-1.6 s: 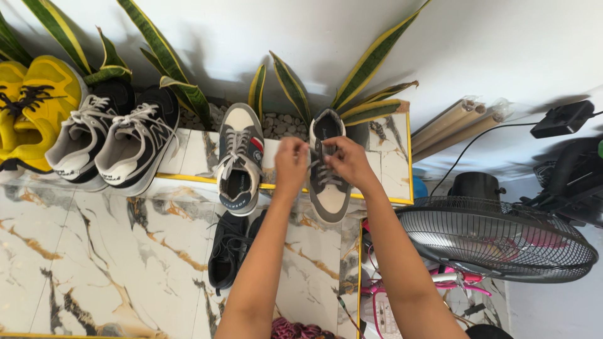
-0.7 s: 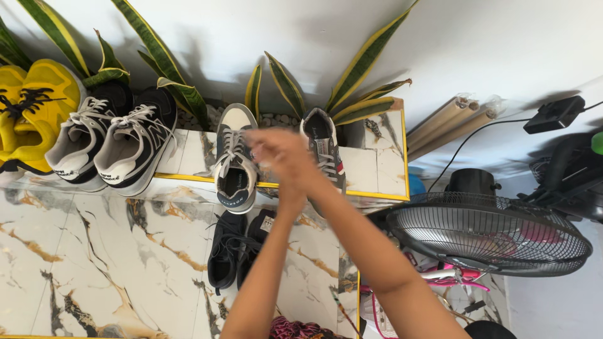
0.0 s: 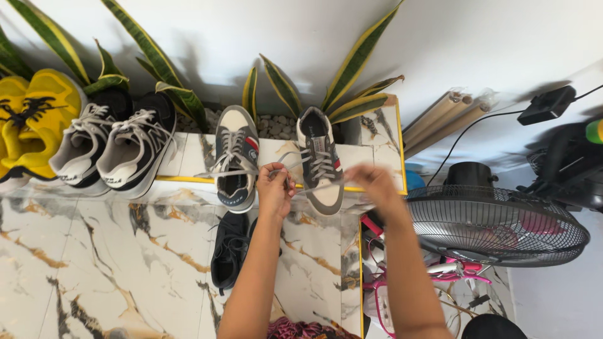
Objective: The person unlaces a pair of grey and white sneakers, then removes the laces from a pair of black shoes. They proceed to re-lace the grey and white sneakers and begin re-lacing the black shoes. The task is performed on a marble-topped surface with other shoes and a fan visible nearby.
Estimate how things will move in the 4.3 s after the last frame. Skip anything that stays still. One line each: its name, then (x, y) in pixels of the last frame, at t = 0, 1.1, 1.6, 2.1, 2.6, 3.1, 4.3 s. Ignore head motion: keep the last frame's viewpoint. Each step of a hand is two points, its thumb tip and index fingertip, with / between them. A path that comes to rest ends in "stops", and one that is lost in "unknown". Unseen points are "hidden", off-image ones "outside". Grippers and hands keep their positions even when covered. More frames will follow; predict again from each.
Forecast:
grey shoelace: (306, 179) (325, 162) (323, 164) (329, 163) (328, 164) (327, 165) (333, 160)
left hand: (285, 169)/(280, 166) (317, 163)/(316, 150) (320, 152)/(319, 149) (326, 156)/(325, 155) (324, 161)/(328, 154) (323, 158)/(325, 154) (305, 144)/(313, 140)
right hand: (347, 172)/(344, 174) (328, 155)/(327, 152) (323, 153)/(332, 156) (332, 152)/(330, 157) (336, 154)/(336, 154) (333, 156)/(332, 153) (591, 189)/(596, 182)

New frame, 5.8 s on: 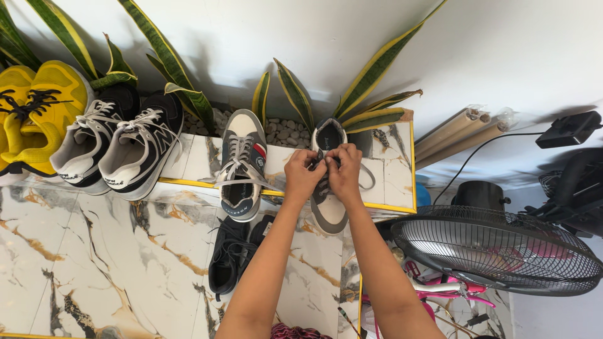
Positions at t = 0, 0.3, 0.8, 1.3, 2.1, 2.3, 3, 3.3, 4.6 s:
grey and white sneaker: (329, 177) (328, 179) (331, 178) (333, 179) (345, 182) (345, 182) (345, 182) (345, 182) (336, 179)
grey shoelace: (323, 174) (324, 174) (321, 170) (322, 162) (331, 173) (325, 161) (336, 178) (335, 170) (341, 170)
left hand: (324, 162)/(316, 156) (322, 161)/(317, 155) (308, 142)/(306, 143) (177, 98)/(182, 102) (292, 165)/(292, 167) (334, 164)/(341, 178) (339, 138)/(338, 131) (342, 147)/(339, 154) (339, 160)/(338, 159)
right hand: (328, 160)/(329, 157) (327, 159)/(330, 157) (325, 166)/(334, 148) (322, 178)/(344, 157) (359, 166)/(346, 174) (332, 187)/(335, 189) (342, 168)/(345, 160) (347, 148)/(346, 149) (348, 158)/(344, 159)

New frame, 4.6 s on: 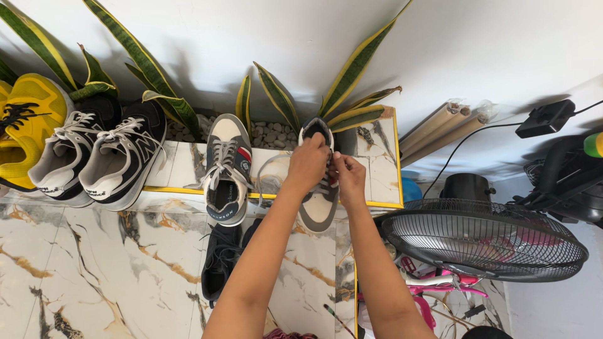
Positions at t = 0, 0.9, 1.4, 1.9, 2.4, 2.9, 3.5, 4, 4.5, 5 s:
grey shoelace: (328, 169) (329, 170) (334, 176) (333, 171) (331, 156) (333, 160) (324, 164) (330, 170) (323, 174) (325, 173)
left hand: (325, 160)/(324, 158) (305, 162)/(309, 145) (302, 169)/(297, 171) (315, 146)/(314, 146) (327, 141)/(331, 134) (328, 157)/(325, 151) (327, 135)/(325, 140) (325, 135)/(322, 135) (332, 154)/(330, 148) (326, 160)/(328, 153)
right hand: (335, 157)/(331, 159) (361, 157)/(362, 149) (353, 164)/(351, 148) (347, 149)/(343, 153) (329, 141)/(327, 144) (337, 140)/(333, 143) (332, 157)/(329, 151) (331, 167)/(328, 165) (326, 156)/(322, 156) (335, 157)/(333, 158)

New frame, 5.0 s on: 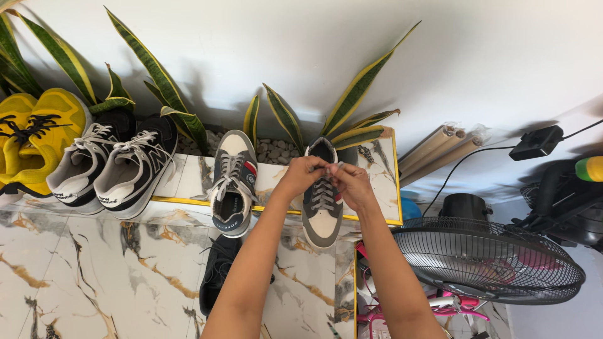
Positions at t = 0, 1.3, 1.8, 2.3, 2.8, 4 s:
grey and white sneaker: (321, 195) (317, 195) (318, 226) (296, 230) (296, 230) (166, 230)
grey and white sneaker: (234, 183) (234, 172) (225, 185) (225, 185) (349, 153) (248, 201)
grey shoelace: (324, 181) (176, 162) stops
left hand: (325, 172)/(328, 165) (262, 202)/(247, 179) (314, 231)/(305, 183) (252, 216)/(213, 216) (335, 231)/(298, 196) (195, 277)/(166, 244)
right hand: (334, 169)/(331, 170) (327, 221)/(345, 210) (358, 162)/(359, 145) (336, 217)/(342, 208) (336, 215)/(357, 186) (262, 253)/(271, 222)

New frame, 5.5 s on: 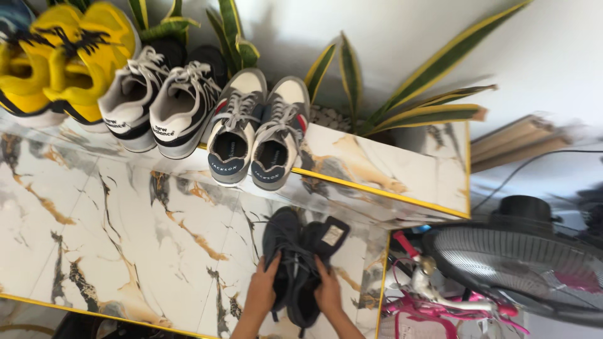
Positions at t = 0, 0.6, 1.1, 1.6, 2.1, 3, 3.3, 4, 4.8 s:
black shoe: (279, 252) (371, 165) (375, 162) (378, 155) (415, 183) (416, 175) stops
black shoe with white tongue label: (313, 271) (444, 207) (447, 208) (397, 201) (376, 143) (379, 165) stops
black shoelaces: (296, 254) (296, 254) (296, 254) (296, 254) (413, 169) (497, 268) (415, 302) outside outside
left hand: (265, 283)/(278, 249) (363, 189)/(382, 147) (402, 203)/(387, 182) (370, 152)/(382, 153) (398, 142)/(401, 148) (399, 230)/(388, 230) (342, 277)/(337, 273) outside (398, 305)/(398, 296)
right hand: (324, 284)/(316, 253) (428, 199)/(424, 170) (418, 212)/(431, 178) (421, 189)/(421, 179) (398, 194)/(436, 159) (487, 241)/(478, 251) (458, 278)/(442, 271) (432, 330)/(414, 334) (446, 310)/(445, 310)

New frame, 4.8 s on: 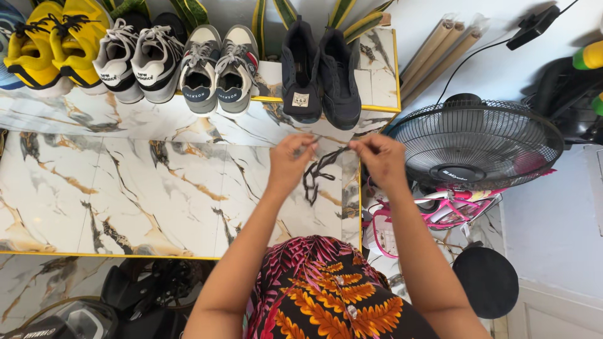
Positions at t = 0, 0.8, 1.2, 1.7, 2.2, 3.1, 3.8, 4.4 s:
black shoelaces: (320, 168) (293, 159) (292, 170) (297, 153) (303, 157) (294, 143) (310, 147) (323, 119)
left hand: (313, 144)/(314, 139) (134, 47)/(140, 50) (282, 50)/(282, 39) outside/(255, 19) (270, 84)/(273, 80) (278, 114)/(280, 120) (315, 131)/(318, 134) (316, 133)/(324, 143)
right hand: (352, 145)/(354, 148) (444, 84)/(443, 99) (338, 158)/(339, 148) (310, 191)/(310, 177) (275, 203)/(271, 198) (317, 139)/(319, 141) (330, 137)/(335, 131) (346, 80)/(345, 87)

